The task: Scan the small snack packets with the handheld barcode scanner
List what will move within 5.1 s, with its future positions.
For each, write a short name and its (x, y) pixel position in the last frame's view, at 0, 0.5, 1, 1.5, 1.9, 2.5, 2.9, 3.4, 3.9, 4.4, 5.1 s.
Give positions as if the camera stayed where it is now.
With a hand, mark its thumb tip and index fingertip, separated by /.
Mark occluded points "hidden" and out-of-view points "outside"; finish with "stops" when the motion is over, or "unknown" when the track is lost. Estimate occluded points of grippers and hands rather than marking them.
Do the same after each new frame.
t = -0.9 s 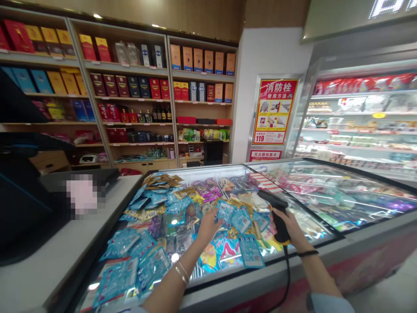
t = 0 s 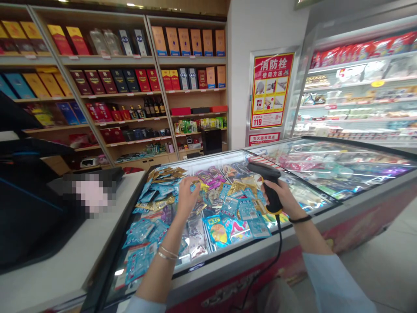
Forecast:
black handheld barcode scanner: (269, 182) (219, 188) (213, 191) (212, 192) (212, 192) (213, 192) (212, 192) (200, 197) stops
gold snack packet: hidden hidden hidden hidden (162, 207) (162, 202) (162, 198) (158, 183) stops
left hand: (198, 183)/(199, 181) (149, 212)/(152, 207) (160, 203)/(151, 206) (157, 205)/(154, 205) (158, 209)/(152, 204) unknown
right hand: (264, 181)/(264, 184) (215, 190)/(217, 194) (209, 191)/(210, 195) (208, 192)/(209, 196) (208, 194)/(210, 197) (209, 193)/(210, 197) (208, 193)/(209, 197) (195, 203)/(201, 207) (198, 200)/(203, 205) stops

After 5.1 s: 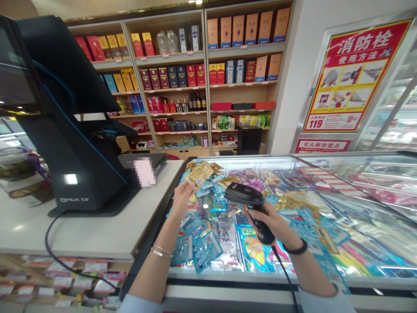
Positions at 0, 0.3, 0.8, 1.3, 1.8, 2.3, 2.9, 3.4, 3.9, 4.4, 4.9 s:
black handheld barcode scanner: (252, 204) (252, 203) (312, 199) (385, 230) (359, 220) (287, 201) (252, 201) (250, 203) (249, 208) stops
gold snack packet: (199, 175) (201, 174) (235, 185) (319, 217) (319, 217) hidden hidden hidden hidden hidden hidden
blue snack packet: hidden hidden hidden hidden (177, 220) (177, 220) (183, 216) (193, 179) (197, 183) stops
left hand: (196, 182)/(196, 179) (197, 183)/(196, 180) (228, 188)/(228, 184) (293, 205)/(286, 192) (247, 186)/(248, 181) (180, 203)/(176, 199) (180, 218)/(176, 209) (193, 180)/(191, 180) (195, 182)/(193, 185) stops
right hand: (248, 209)/(247, 214) (249, 207)/(247, 211) (306, 202)/(305, 213) (376, 229)/(365, 227) (345, 219)/(342, 218) (280, 203)/(279, 206) (247, 205)/(247, 209) (243, 208)/(248, 216) (243, 215)/(249, 224) (244, 216)/(250, 226) (245, 215)/(252, 227)

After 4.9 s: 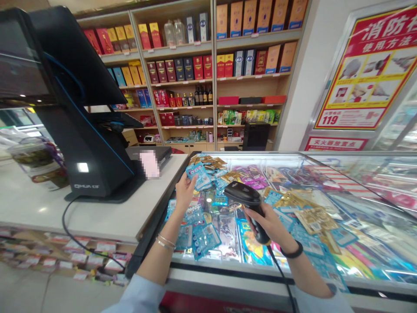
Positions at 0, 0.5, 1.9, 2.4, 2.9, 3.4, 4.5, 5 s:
black handheld barcode scanner: (250, 203) (251, 203) (259, 201) (372, 213) (390, 233) (381, 231) (287, 202) (253, 200)
blue snack packet: (199, 177) (199, 177) (208, 185) (272, 180) (299, 217) (301, 219) hidden hidden
left hand: (197, 176)/(194, 178) (197, 176)/(194, 179) (211, 181)/(203, 185) (275, 180)/(268, 177) (295, 215)/(290, 210) (294, 213)/(288, 206) (207, 181)/(208, 181) (184, 186)/(182, 184)
right hand: (244, 209)/(250, 221) (245, 210)/(248, 218) (255, 202)/(256, 210) (363, 209)/(352, 210) (380, 228)/(367, 229) (372, 228)/(359, 227) (280, 203)/(282, 212) (249, 200)/(252, 207)

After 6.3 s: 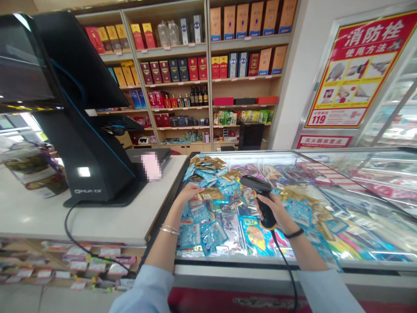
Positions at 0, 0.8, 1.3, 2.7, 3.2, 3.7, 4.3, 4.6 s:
black handheld barcode scanner: (261, 195) (254, 186) (245, 194) (245, 193) (298, 189) (376, 210) (374, 221) (368, 205)
gold snack packet: (197, 195) (206, 172) (204, 170) hidden (237, 176) (306, 201) (298, 201) (295, 202)
left hand: (205, 188)/(200, 193) (196, 174)/(193, 179) (193, 173)/(191, 178) unknown
right hand: (257, 195)/(258, 202) (251, 189)/(249, 193) (240, 199)/(242, 204) (240, 198)/(243, 202) (292, 190)/(294, 196) (368, 207)/(357, 208) (365, 218)/(357, 220) (359, 205)/(350, 204)

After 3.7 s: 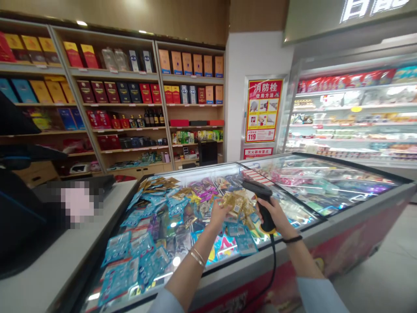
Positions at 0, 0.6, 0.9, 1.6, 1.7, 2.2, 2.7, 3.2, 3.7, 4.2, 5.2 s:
black handheld barcode scanner: (262, 198) (266, 206) (259, 196) (196, 206) (197, 205) (200, 204) (197, 209) (196, 212) (197, 212) (194, 215) (195, 215)
blue snack packet: hidden hidden hidden (150, 208) (151, 208) (148, 210) (156, 201) stops
left hand: (234, 203)/(226, 198) (226, 206)/(226, 205) (199, 184)/(199, 184) (150, 211)/(141, 206) (151, 211)/(142, 206) (149, 210)/(144, 212) (161, 204)/(155, 204) (165, 206)/(164, 206) (164, 204)/(163, 206) (162, 203)/(156, 200) (163, 204)/(159, 200)
right hand: (257, 197)/(256, 200) (261, 205)/(261, 208) (253, 197)/(253, 198) (192, 208)/(195, 213) (192, 208)/(196, 213) (195, 208)/(196, 213) (191, 216)/(192, 220) (189, 221)/(194, 229) (192, 219)/(192, 223) (188, 222)/(196, 230) (189, 223)/(194, 230)

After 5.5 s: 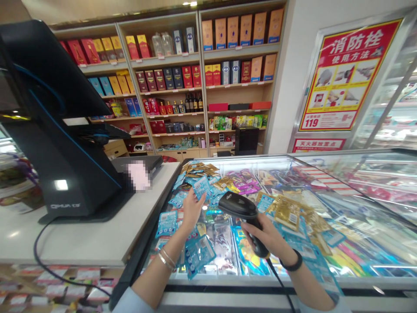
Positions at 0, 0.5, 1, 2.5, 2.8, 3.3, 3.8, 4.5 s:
black handheld barcode scanner: (246, 216) (265, 208) (368, 222) (369, 229) (326, 219) (266, 210) (236, 204) (237, 204)
blue snack packet: (201, 188) (197, 184) (249, 182) (288, 221) (288, 221) hidden hidden hidden
left hand: (207, 193)/(202, 187) (204, 188)/(198, 183) (255, 188)/(246, 180) (288, 210)/(280, 190) (260, 203)/(256, 187) (186, 190)/(184, 182) (176, 199)/(172, 193) (182, 204)/(174, 199)
right hand: (241, 223)/(244, 230) (260, 213)/(261, 220) (362, 223)/(350, 221) (357, 229)/(348, 228) (318, 219)/(317, 227) (260, 214)/(263, 224) (232, 208)/(233, 212) (233, 208)/(235, 217)

